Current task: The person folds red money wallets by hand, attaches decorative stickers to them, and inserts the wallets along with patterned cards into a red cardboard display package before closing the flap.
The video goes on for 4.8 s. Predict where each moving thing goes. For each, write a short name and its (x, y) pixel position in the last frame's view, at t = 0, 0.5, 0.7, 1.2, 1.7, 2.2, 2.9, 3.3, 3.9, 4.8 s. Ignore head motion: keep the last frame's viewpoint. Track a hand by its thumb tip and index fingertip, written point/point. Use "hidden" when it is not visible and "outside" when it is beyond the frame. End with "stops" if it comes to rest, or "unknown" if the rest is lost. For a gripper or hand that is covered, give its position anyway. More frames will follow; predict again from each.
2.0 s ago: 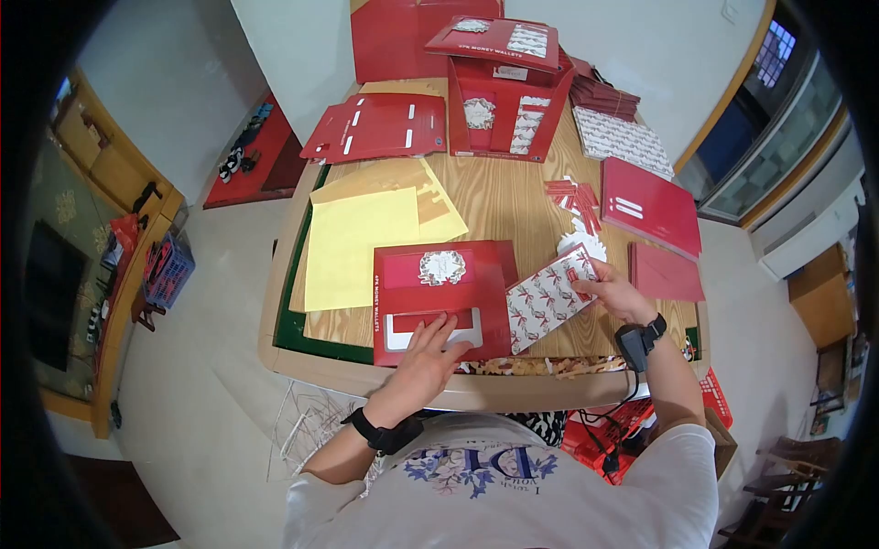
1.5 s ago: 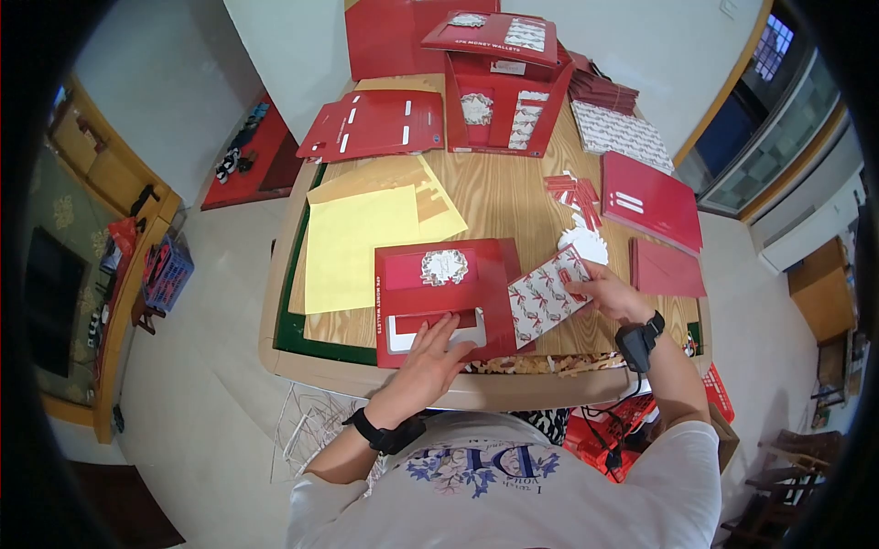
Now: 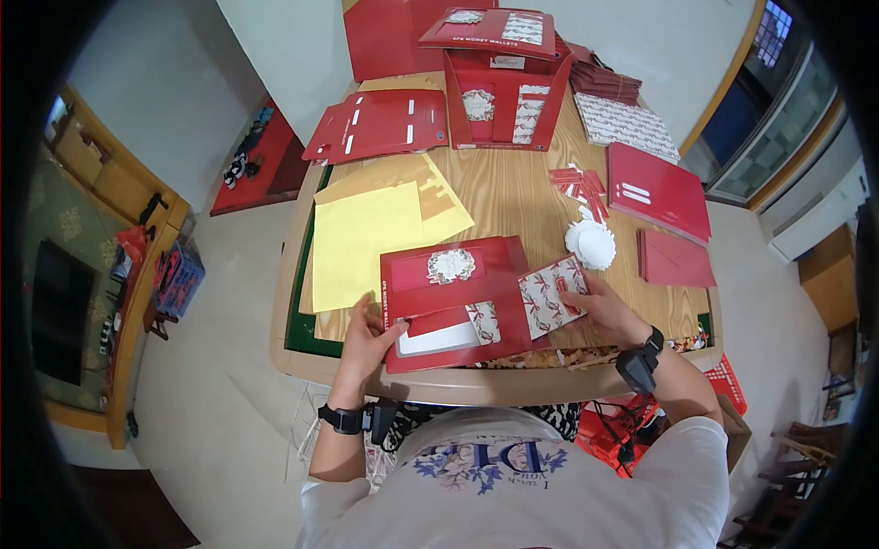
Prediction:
red cardboard display package: (456, 303) (445, 284) (447, 284) (439, 286) (452, 291) (456, 285) (469, 292) (458, 252) (420, 185) (465, 211)
white floral patterned money wallet: (537, 305) (494, 317) (498, 331) (465, 344) (466, 348) (467, 346) (473, 354) (466, 312) (445, 229) (518, 236)
left hand: (403, 326)/(377, 296) (400, 319)/(379, 293) (391, 331)/(365, 290) (351, 324)/(351, 289) (363, 318)/(364, 283) (382, 324)/(360, 283) (428, 345)/(377, 283) (417, 306)/(380, 265) (394, 253)/(369, 230) (426, 214)/(420, 182)
right hand: (562, 294)/(554, 275) (563, 302)/(551, 279) (563, 316)/(548, 292) (548, 327)/(526, 303) (542, 334)/(519, 306) (545, 326)/(528, 317) (547, 331)/(528, 314) (554, 276)/(543, 272) (525, 255)/(524, 192) (527, 219)/(530, 187)

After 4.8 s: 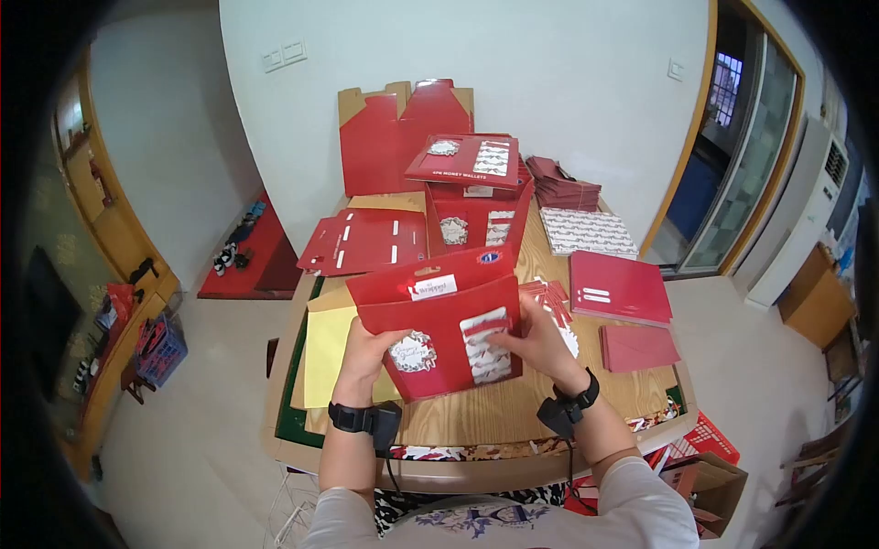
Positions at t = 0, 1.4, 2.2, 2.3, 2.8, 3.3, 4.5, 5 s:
red cardboard display package: (442, 327) (454, 348) (470, 362) (478, 369) (472, 388) (472, 388) (471, 405) (470, 414)
white floral patterned money wallet: (486, 346) (491, 366) hidden hidden hidden hidden hidden hidden
left hand: (410, 329)/(405, 302) (428, 351)/(426, 331) (435, 399)/(433, 324) (431, 398)/(418, 312) (481, 415)/(487, 384) (466, 411)/(481, 378) (452, 436)/(464, 415) (487, 442)/(478, 416)
right hand: (492, 332)/(495, 305) (503, 343)/(504, 326) (513, 371)/(506, 350) (517, 372)/(512, 357) (511, 403)/(502, 368) (519, 409)/(512, 373) (510, 415)/(494, 394) (515, 419)/(490, 392)

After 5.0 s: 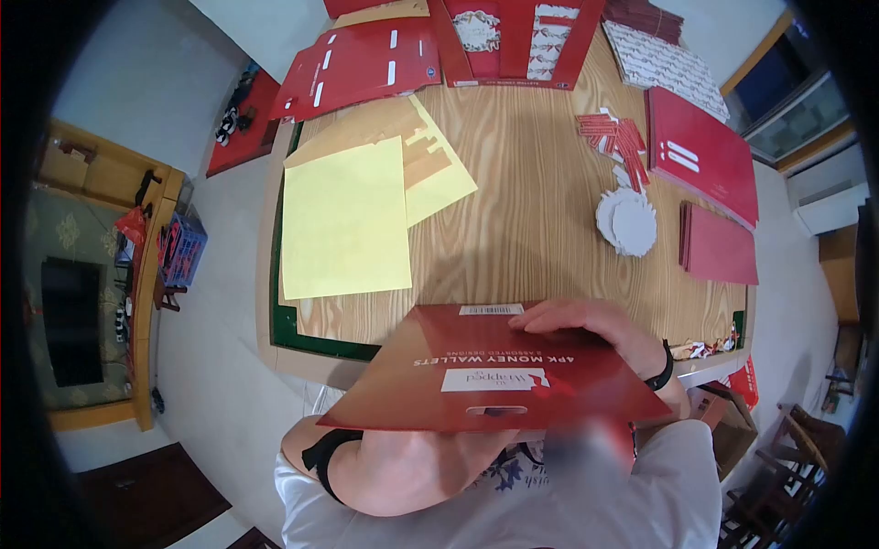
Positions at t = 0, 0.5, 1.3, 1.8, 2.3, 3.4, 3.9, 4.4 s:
red cardboard display package: (494, 365) (487, 361) (514, 367) (485, 371) (492, 353) (486, 387) stops
left hand: (515, 418)/(506, 378) (502, 401)/(505, 373) (517, 419)/(528, 382) (519, 445)/(541, 413) (515, 413)/(535, 390) (481, 451)/(521, 421) (508, 441)/(523, 425) (413, 439)/(424, 412)
right hand: (563, 381)/(530, 324) (551, 368)/(522, 316) (561, 336)/(554, 318) (558, 311)/(551, 287) (558, 317)/(550, 289) (591, 455)/(585, 441) (592, 451)/(590, 442) (597, 441)/(583, 424)

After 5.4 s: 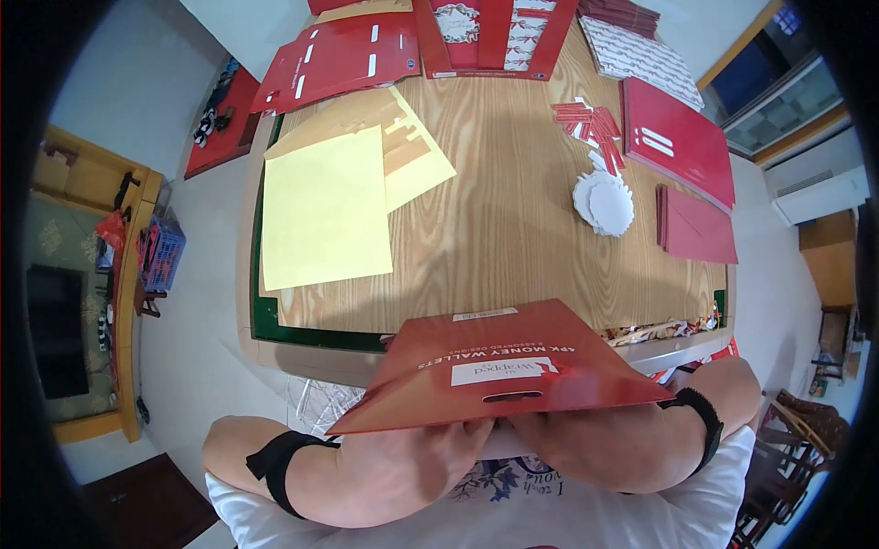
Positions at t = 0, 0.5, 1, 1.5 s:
red cardboard display package: (494, 362) (493, 352) (490, 313) (471, 330)
left hand: (453, 428)/(484, 392) (453, 420)/(468, 393) (445, 385)/(448, 359) (429, 292)/(432, 254)
right hand: (549, 414)/(541, 398) (566, 409)/(546, 380) (550, 366)/(554, 356) (512, 273)/(500, 244)

